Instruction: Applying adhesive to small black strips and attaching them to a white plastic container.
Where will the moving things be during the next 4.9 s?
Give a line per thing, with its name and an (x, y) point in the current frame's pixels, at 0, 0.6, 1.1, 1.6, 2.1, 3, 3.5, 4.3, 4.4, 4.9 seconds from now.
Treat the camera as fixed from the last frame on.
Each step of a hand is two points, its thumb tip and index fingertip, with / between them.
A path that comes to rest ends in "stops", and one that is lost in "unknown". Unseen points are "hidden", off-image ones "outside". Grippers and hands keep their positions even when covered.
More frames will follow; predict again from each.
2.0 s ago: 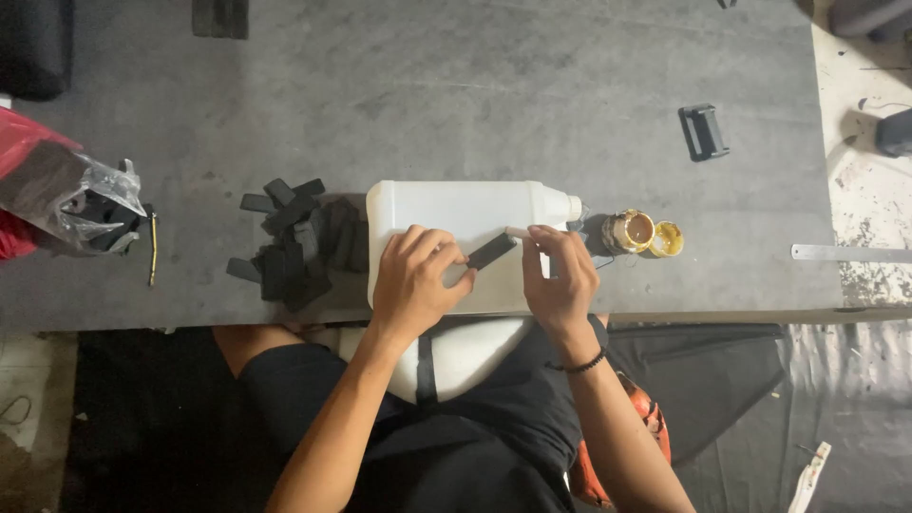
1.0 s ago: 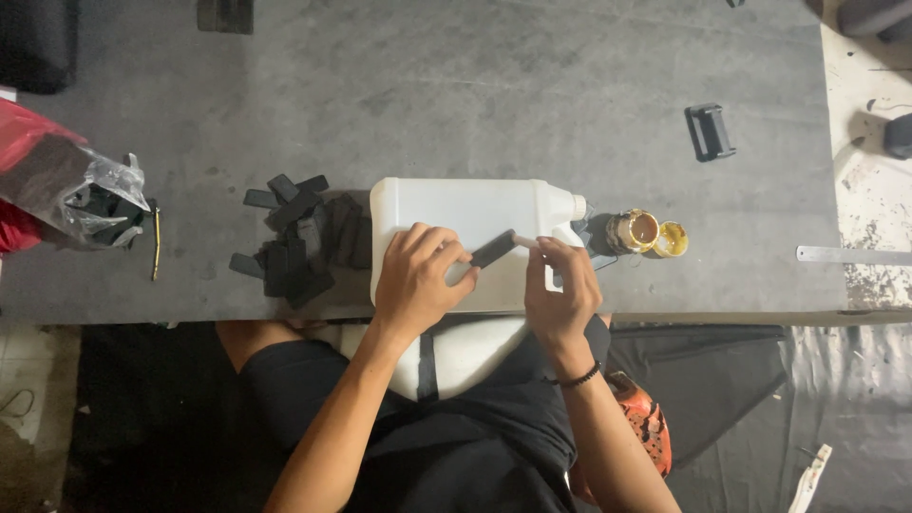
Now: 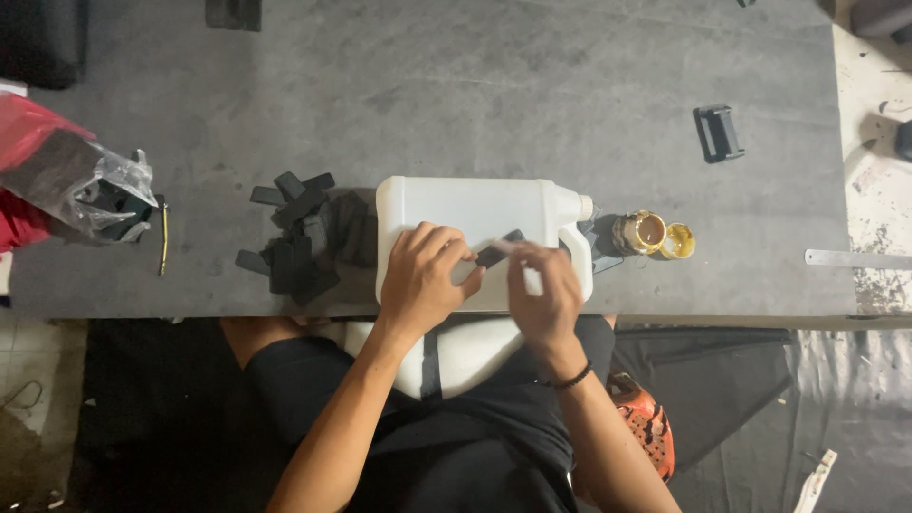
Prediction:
white glue applicator stick: (507, 247) (530, 236) (535, 245) (527, 256) (524, 268) (546, 280) (523, 263) (671, 249) (675, 246) (671, 236)
small black strip: (499, 249) (500, 249) (498, 249) (500, 249) (497, 246) (478, 253) (485, 257) (487, 257) (489, 255) (496, 255)
left hand: (489, 267)/(468, 262) (488, 267)/(467, 261) (487, 268)/(468, 261) (488, 267)/(468, 263) (485, 271)/(467, 267) (477, 262)/(463, 245) (486, 268)/(471, 255) (480, 268)/(471, 253) (480, 268)/(473, 253) (487, 268)/(480, 250)
right hand: (514, 250)/(506, 252) (542, 239)/(540, 238) (549, 250)/(549, 249) (537, 261)/(534, 259) (538, 270)/(541, 270) (562, 287)/(574, 280) (539, 266)/(549, 260) (694, 262)/(705, 256) (695, 251)/(704, 249) (682, 238)/(688, 236)

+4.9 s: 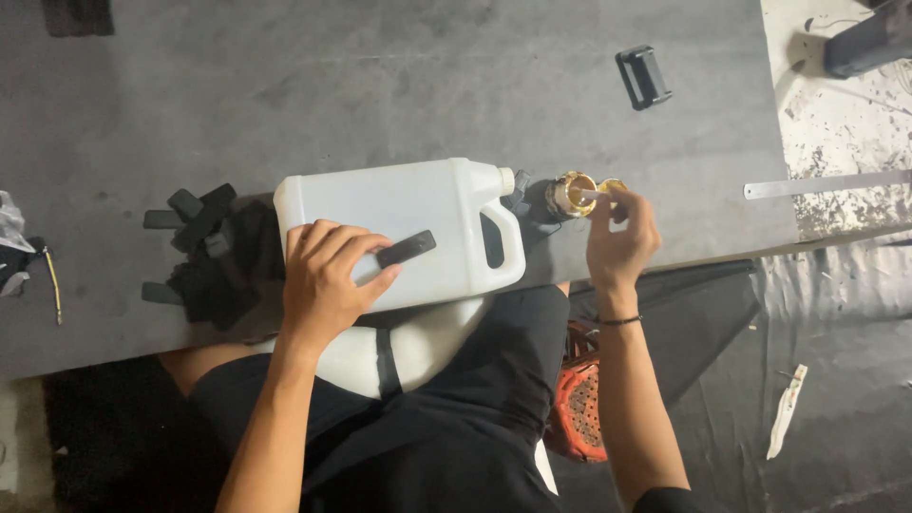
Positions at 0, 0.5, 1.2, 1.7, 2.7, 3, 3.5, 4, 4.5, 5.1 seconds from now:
white glue applicator stick: (596, 195) (605, 215) (713, 221) (450, 239) (425, 253) (408, 247) (425, 236) (434, 252) (413, 259) (432, 247)
right hand: (607, 196)/(611, 192) (608, 220)/(613, 216) (747, 241)/(756, 244) (473, 242)/(487, 233) (440, 255)/(435, 254) (423, 251)/(418, 249) (444, 240)/(437, 237) (449, 254)/(442, 254) (426, 263)/(421, 264) (450, 249)/(444, 246)

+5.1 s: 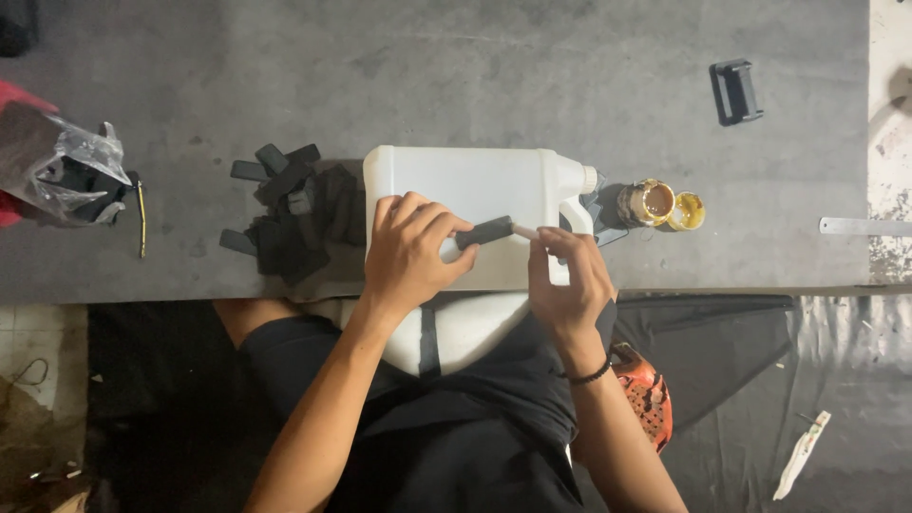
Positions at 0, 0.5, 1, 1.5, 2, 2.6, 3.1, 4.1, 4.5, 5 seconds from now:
white glue applicator stick: (526, 232) (523, 239) (512, 248) (511, 243) (527, 259) (564, 251) (566, 247) (571, 251) (559, 249) (489, 200)
small black strip: (484, 232) (484, 232) (486, 234) (487, 232) (486, 231) (487, 227) (491, 241) (492, 237) (489, 230) (319, 110)
left hand: (478, 242)/(467, 231) (479, 243)/(467, 232) (481, 249)/(470, 229) (469, 249)/(458, 234) (465, 247)/(456, 237) (466, 243)/(457, 233) (462, 251)/(459, 231) (468, 252)/(465, 232) (473, 246)/(461, 232) (317, 144)/(301, 143)
right hand: (542, 237)/(540, 233) (540, 244)/(538, 242) (528, 252)/(530, 253) (525, 250)/(523, 248) (547, 264)/(554, 259) (587, 257)/(600, 252) (590, 253)/(603, 246) (592, 258)/(608, 251) (579, 254)/(594, 249) (513, 204)/(524, 198)

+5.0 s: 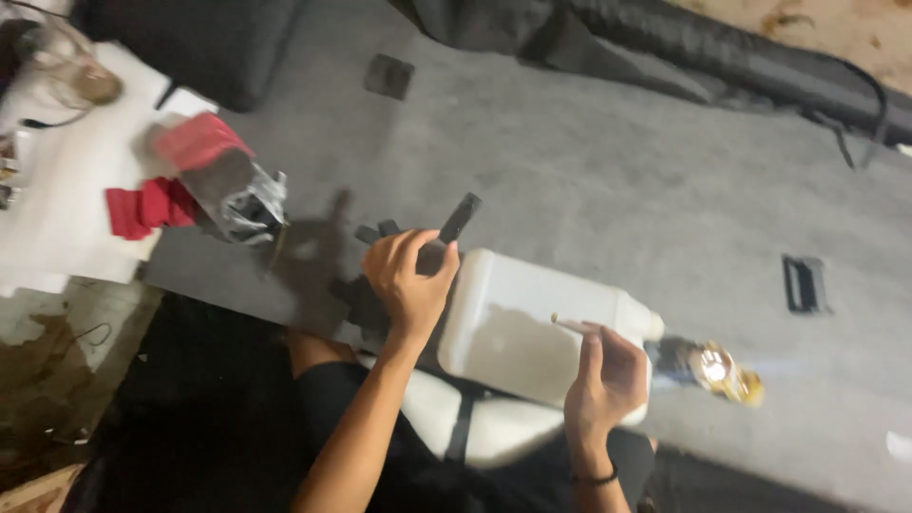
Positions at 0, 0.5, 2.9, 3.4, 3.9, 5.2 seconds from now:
white glue applicator stick: (573, 325) (539, 295) hidden hidden (553, 299) (602, 384)
small black strip: (459, 218) (424, 95) (423, 85) stops
left hand: (445, 240)/(436, 237) (424, 103)/(416, 102) (421, 102)/(419, 101) (420, 101)/(413, 97) (394, 102)/(397, 97) (420, 287)/(424, 262)
right hand: (593, 336)/(603, 333) (554, 305)/(560, 301) unknown

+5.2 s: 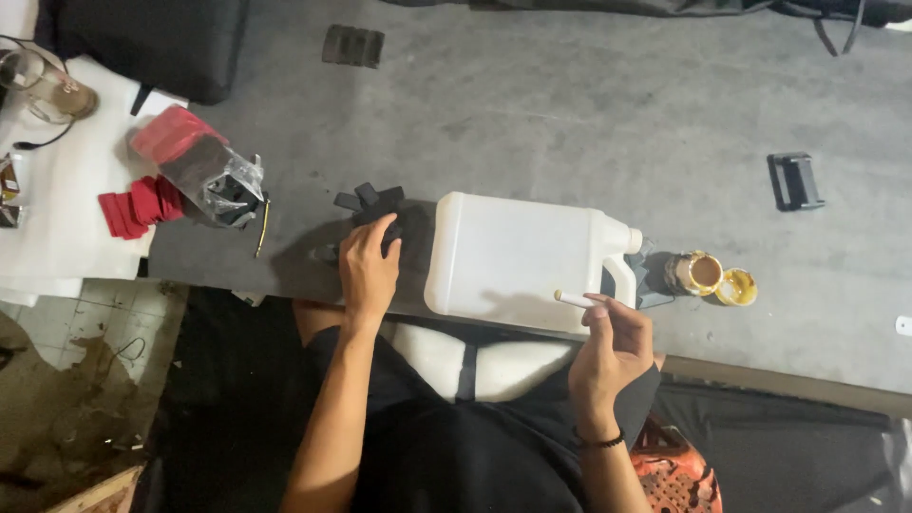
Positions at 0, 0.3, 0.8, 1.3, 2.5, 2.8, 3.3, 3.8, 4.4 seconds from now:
white glue applicator stick: (574, 299) (575, 304) (582, 308) (595, 310) (721, 310) (734, 287) (726, 276) (807, 278) outside
left hand: (397, 242)/(395, 216) (408, 233)/(411, 210) (507, 232)/(524, 218) (513, 231)/(534, 207) (545, 279)/(549, 269) (550, 276)/(553, 272) (547, 276)/(554, 260) (546, 275)/(552, 266) (543, 272)/(552, 268)
right hand: (601, 305)/(611, 303) (599, 310)/(610, 305) (604, 314)/(615, 310) (618, 321)/(629, 315) (738, 321)/(753, 328) (748, 297)/(760, 297) (748, 277)/(761, 279) (848, 277)/(845, 287) outside

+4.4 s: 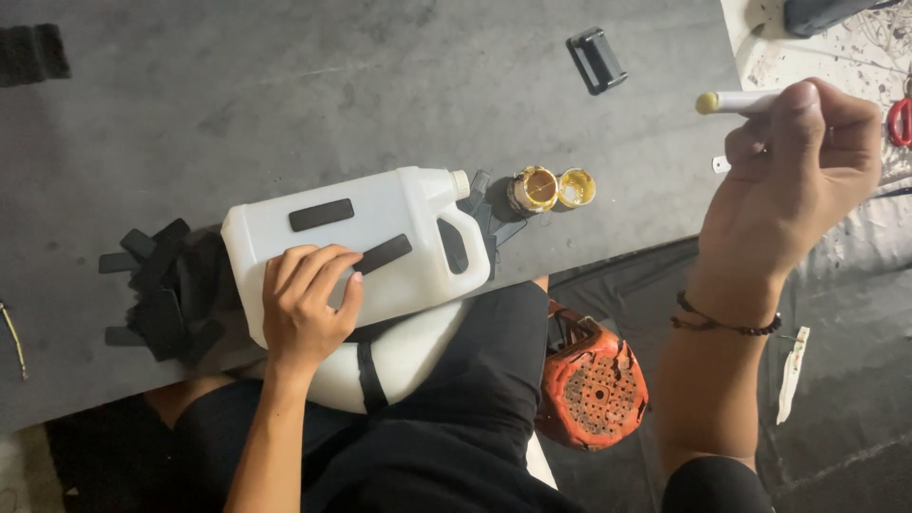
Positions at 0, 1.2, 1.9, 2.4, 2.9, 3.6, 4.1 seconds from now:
white glue applicator stick: (741, 103) (453, 224) (380, 254) (382, 248) (378, 264) (379, 239) (363, 252)
left hand: (349, 269)/(358, 260) (362, 273)/(355, 257) (368, 276)/(346, 269) stops
right hand: (806, 91)/(807, 105) (480, 212)/(489, 200) (394, 254)/(405, 246) (397, 247)/(390, 253) (390, 265)/(385, 273) (396, 236)/(392, 245) (376, 254)/(370, 264)

